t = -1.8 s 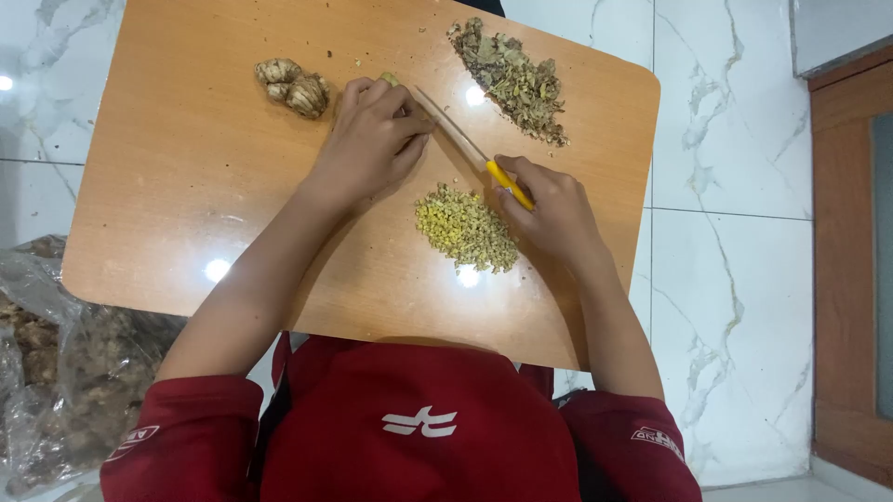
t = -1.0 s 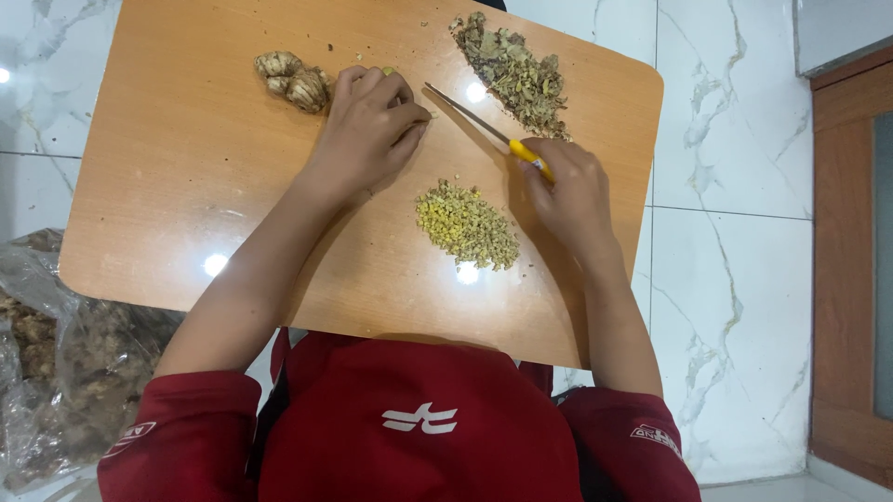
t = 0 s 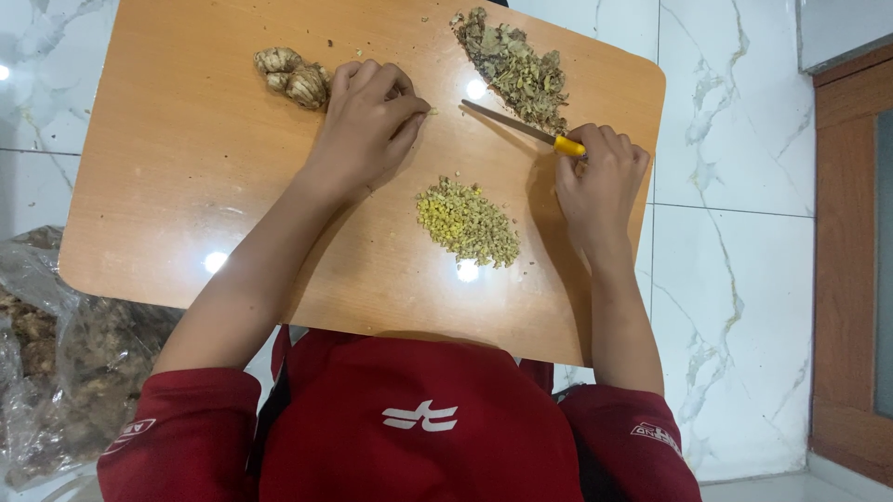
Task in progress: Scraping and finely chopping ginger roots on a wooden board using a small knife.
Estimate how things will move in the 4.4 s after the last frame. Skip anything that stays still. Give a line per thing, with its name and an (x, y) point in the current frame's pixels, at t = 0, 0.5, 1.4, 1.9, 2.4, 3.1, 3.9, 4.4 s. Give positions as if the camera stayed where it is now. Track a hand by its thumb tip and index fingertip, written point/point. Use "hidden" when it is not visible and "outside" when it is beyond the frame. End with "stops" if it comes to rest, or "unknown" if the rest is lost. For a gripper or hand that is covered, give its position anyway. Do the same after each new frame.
small knife with yellow handle: (541, 135) (537, 134) (514, 120) (511, 121) (511, 119) (511, 118) (522, 119) (529, 115)
left hand: (423, 113)/(425, 114) (424, 112)/(432, 107) (422, 107)/(426, 105) (424, 112)/(425, 108) (418, 114)/(423, 115) (414, 95)/(429, 91) (439, 122)/(434, 113) (430, 142)/(430, 129)
right hand: (573, 157)/(566, 149) (571, 155)/(552, 135) (539, 127)/(527, 114) (547, 131)/(523, 110) (553, 133)/(522, 109) (556, 137)/(527, 112) (545, 129)/(534, 112) (552, 128)/(542, 110)

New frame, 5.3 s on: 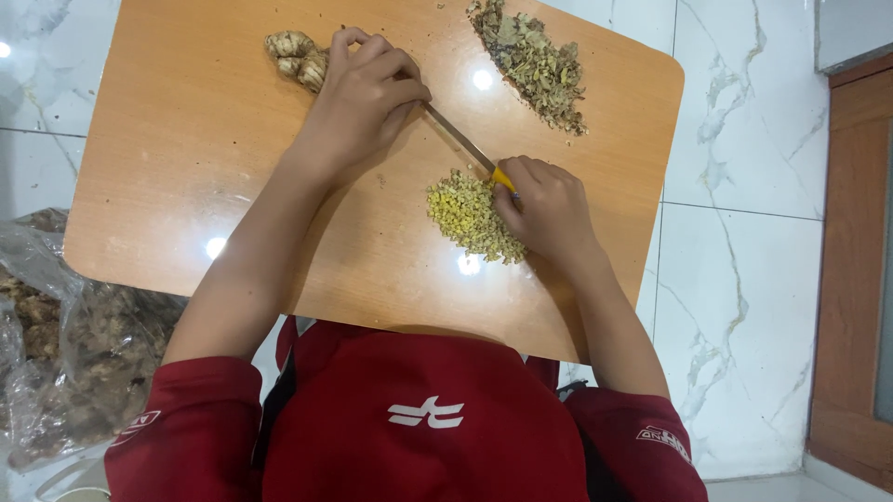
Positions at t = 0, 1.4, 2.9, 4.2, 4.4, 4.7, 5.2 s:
small knife with yellow handle: (486, 163) (492, 157) (534, 119) (499, 149) (498, 149) (494, 152) (490, 147)
left hand: (426, 98)/(427, 99) (418, 111)/(419, 108) (442, 121)/(447, 105) (446, 112)/(440, 112) (448, 113)/(440, 112) (447, 113)/(441, 113) (452, 114)/(446, 108)
right hand: (508, 182)/(505, 180) (515, 175)/(510, 169) (547, 143)/(548, 126) (517, 171)/(514, 160) (515, 174)/(513, 161) (512, 174)/(510, 163) (501, 165)/(498, 142)

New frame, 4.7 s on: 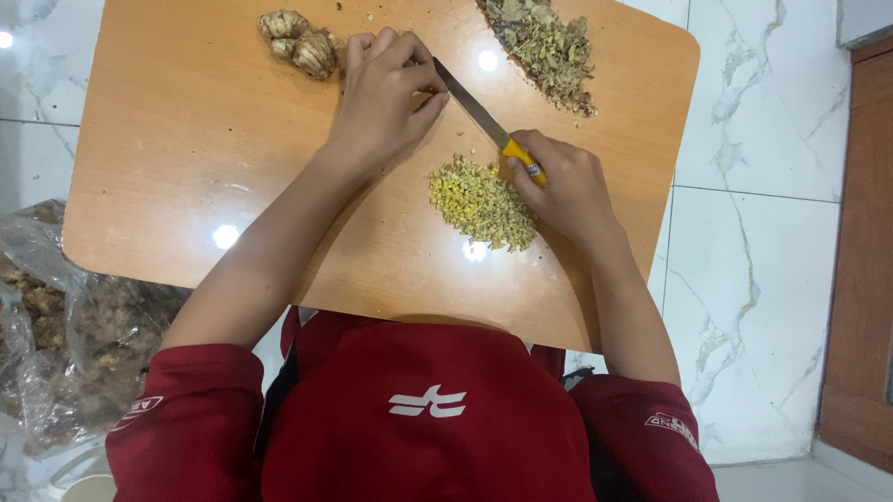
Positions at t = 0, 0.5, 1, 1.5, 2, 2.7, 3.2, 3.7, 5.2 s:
left hand: (448, 95)/(442, 95) (453, 96)/(447, 90) (451, 96)/(439, 92) (450, 95)/(443, 93) (446, 96)/(437, 92) (448, 94)/(441, 91) (433, 72)/(421, 79) (431, 73)/(434, 71) (446, 73)/(448, 44)
right hand: (516, 158)/(514, 146) (505, 149)/(502, 125) (508, 156)/(505, 136) (502, 151)/(501, 127) (506, 152)/(509, 129) (499, 146)/(495, 122) (504, 154)/(503, 129) (501, 153)/(500, 130) (514, 144)/(513, 121)

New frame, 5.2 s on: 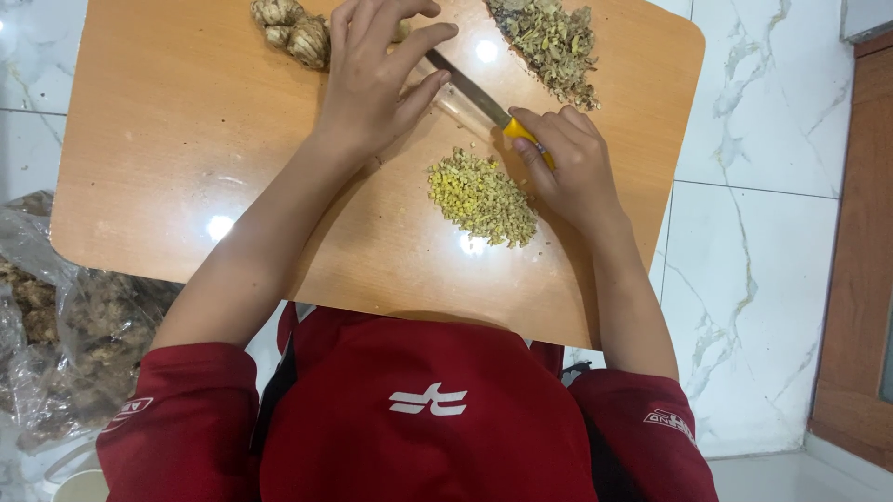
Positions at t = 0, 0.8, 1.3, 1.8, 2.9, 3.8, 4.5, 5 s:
small knife with yellow handle: (501, 119) (513, 107) (526, 120) (526, 119) (532, 102) (506, 121) (498, 125) (499, 125)
small peeled ginger chunk: (400, 31) (400, 31) (401, 36) (402, 40) (435, 79) stops
left hand: (446, 62)/(448, 32) (408, 49)/(436, 31) (366, 37)/(407, 12) (379, 45)/(405, 15) (449, 99)/(435, 64) (455, 104)/(439, 84) stops
right hand: (515, 137)/(514, 114) (533, 120)/(528, 104) (556, 111)/(539, 111) (565, 116)/(542, 112) (562, 110)/(549, 102) (525, 139)/(518, 119) (510, 153)/(521, 136) (515, 150)/(518, 134)

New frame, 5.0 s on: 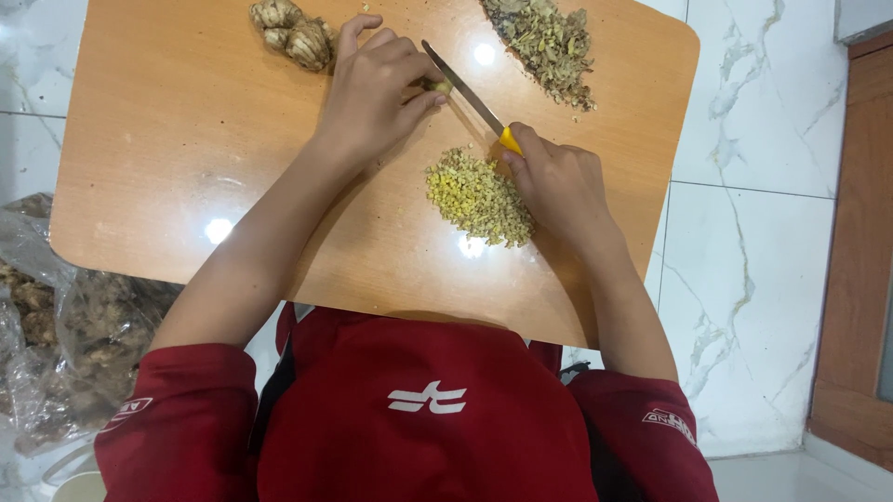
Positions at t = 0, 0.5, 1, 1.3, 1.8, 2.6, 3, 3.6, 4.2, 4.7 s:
small knife with yellow handle: (497, 125) (496, 129) (478, 111) (476, 108) (506, 144) (518, 155) (517, 124) (534, 101) (542, 96) (514, 128)
small peeled ginger chunk: (437, 86) (436, 84) (439, 88) (441, 88) (439, 88) (440, 86) (401, 46) (396, 40) hidden hidden
left hand: (449, 101)/(437, 83) (447, 105)/(435, 88) (449, 102)/(438, 86) (449, 100)/(439, 85) (447, 101)/(431, 94) (447, 96)/(429, 91) (393, 54)/(401, 35) (460, 93)/(471, 77) (443, 82)/(443, 89) (440, 86)/(442, 94)
right hand: (513, 150)/(515, 134) (512, 152)/(514, 135) (490, 132)/(494, 114) (490, 129)/(492, 112) (525, 170)/(525, 161) (534, 182)/(539, 168) (531, 142)/(533, 126) (539, 129)/(539, 114) (555, 117)/(556, 112) (534, 152)/(528, 141)

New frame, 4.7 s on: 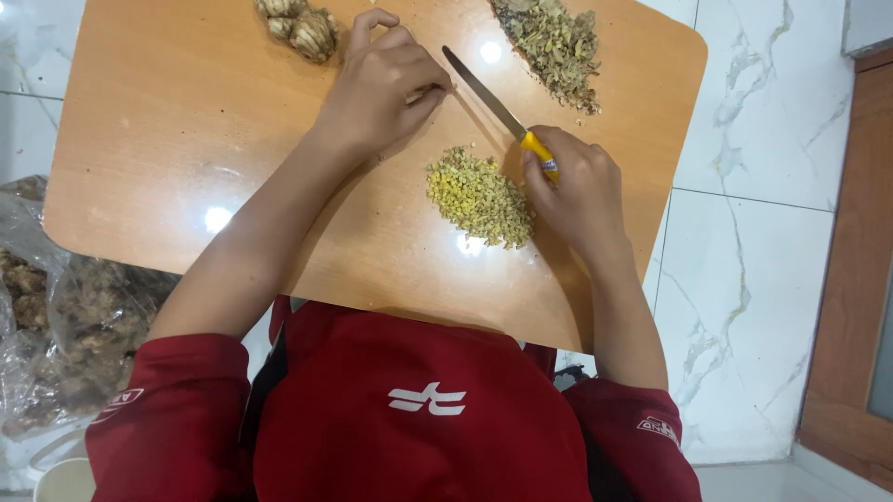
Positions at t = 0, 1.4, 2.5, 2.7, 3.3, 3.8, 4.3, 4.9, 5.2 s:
small knife with yellow handle: (516, 130) (504, 110) (519, 119) (535, 113) (537, 100) (532, 105) (526, 102) stops
left hand: (443, 84)/(444, 92) (436, 82)/(444, 53) (445, 78)/(442, 72) (425, 57)/(436, 61) (440, 82)/(445, 85) (438, 78)/(430, 81) (444, 73)/(447, 75) (431, 71)/(438, 84) (433, 75)/(438, 83)
right hand: (535, 155)/(530, 143) (518, 134)/(512, 115) (531, 139)/(531, 127) (555, 129)/(549, 113) (566, 107)/(553, 90) (555, 115)/(545, 98) (545, 109)/(540, 95) stops

